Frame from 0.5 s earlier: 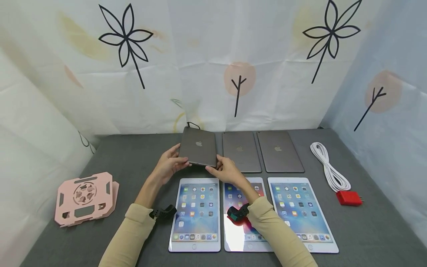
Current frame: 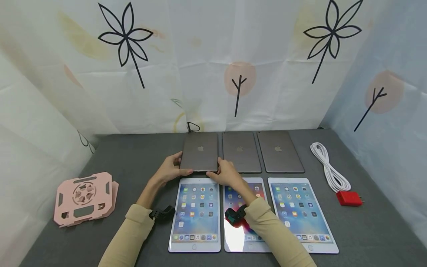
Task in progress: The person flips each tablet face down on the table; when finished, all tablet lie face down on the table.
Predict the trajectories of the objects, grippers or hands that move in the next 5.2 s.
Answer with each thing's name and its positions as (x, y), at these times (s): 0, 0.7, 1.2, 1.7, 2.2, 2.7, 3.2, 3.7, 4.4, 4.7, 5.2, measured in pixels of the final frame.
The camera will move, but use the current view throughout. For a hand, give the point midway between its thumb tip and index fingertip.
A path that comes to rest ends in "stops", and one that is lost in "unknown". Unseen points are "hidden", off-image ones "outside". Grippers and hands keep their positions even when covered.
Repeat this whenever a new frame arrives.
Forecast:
gold tablet with white front: (302, 213) (302, 213) (302, 213) (302, 213) (302, 213) (302, 213) (302, 213) (302, 213) (302, 210) (304, 207) (302, 204)
left hand: (186, 160) (187, 163) (187, 163) (189, 165) (213, 168) (247, 180) (270, 185) (273, 189) stops
right hand: (211, 168) (212, 166) (212, 166) (212, 169) (230, 177) (271, 184) (299, 186) (303, 187) (307, 184) (309, 179) (306, 170)

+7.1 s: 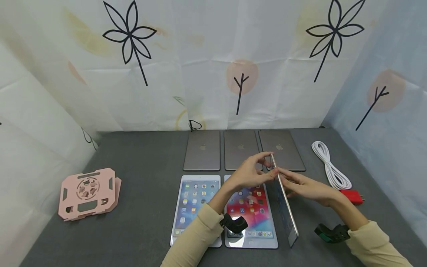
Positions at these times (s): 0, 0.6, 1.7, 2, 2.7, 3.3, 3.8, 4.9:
gold tablet with white front: (284, 198) (278, 198) (285, 202) (290, 202) (299, 205) (302, 209) stops
left hand: (276, 163) (272, 165) (271, 171) (271, 173) (273, 180) (276, 183) (278, 182) (275, 183)
right hand: (278, 175) (274, 180) (288, 177) (294, 174) (301, 179) (303, 182) (302, 182) (277, 184)

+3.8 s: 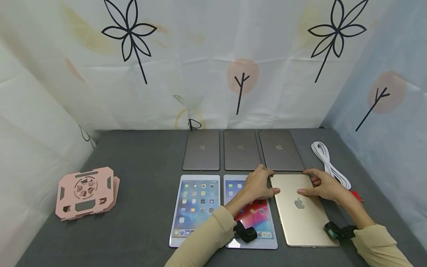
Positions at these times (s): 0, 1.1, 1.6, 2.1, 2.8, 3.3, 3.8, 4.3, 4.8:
left hand: (278, 182) (274, 183) (248, 181) (231, 189) (230, 190) (230, 189) (230, 190) (231, 188) (234, 186)
right hand: (302, 183) (277, 185) (261, 186) (260, 188) (261, 188) (261, 185) (261, 183) (261, 182) (265, 182)

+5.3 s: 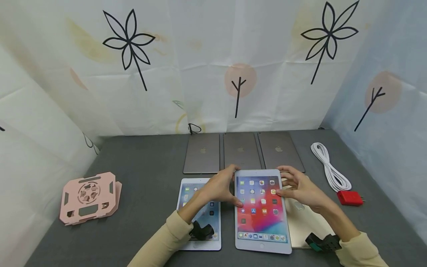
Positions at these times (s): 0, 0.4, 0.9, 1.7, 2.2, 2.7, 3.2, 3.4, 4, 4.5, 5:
gold tablet with white front: (261, 210) (274, 209) (282, 207) (285, 205) (282, 203) (280, 203) (276, 203) (275, 203) (263, 203) (257, 204) (252, 208)
left hand: (242, 187) (252, 189) (261, 191) (268, 190) (268, 189) (260, 181) (266, 172) (266, 171) (255, 169) (245, 171) (236, 177)
right hand: (275, 181) (285, 177) (288, 173) (284, 167) (277, 165) (275, 165) (270, 165) (268, 165) (259, 179) (258, 185) (258, 187)

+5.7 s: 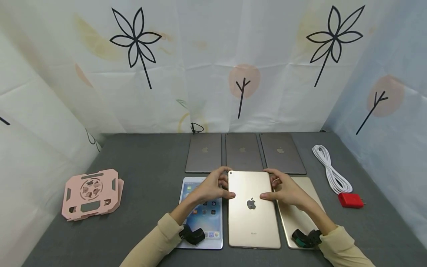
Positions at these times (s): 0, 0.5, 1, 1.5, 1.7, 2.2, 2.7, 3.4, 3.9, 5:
left hand: (233, 183) (233, 186) (233, 188) (234, 188) (234, 188) (233, 189) (221, 188) (193, 191) (189, 192) (190, 192)
right hand: (261, 184) (260, 186) (259, 189) (259, 189) (259, 190) (256, 192) (236, 189) (220, 189) (219, 189) (220, 183)

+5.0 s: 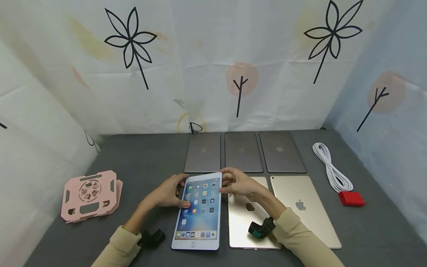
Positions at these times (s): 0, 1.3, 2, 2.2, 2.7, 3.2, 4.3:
gold tablet with white front: (199, 210) (228, 205) (225, 202) (222, 202) (216, 200) (209, 201) (198, 206)
left hand: (188, 192) (218, 191) (220, 190) (220, 187) (216, 171) (205, 169) (185, 178)
right hand: (218, 183) (236, 170) (229, 166) (226, 166) (216, 165) (214, 180) (211, 187)

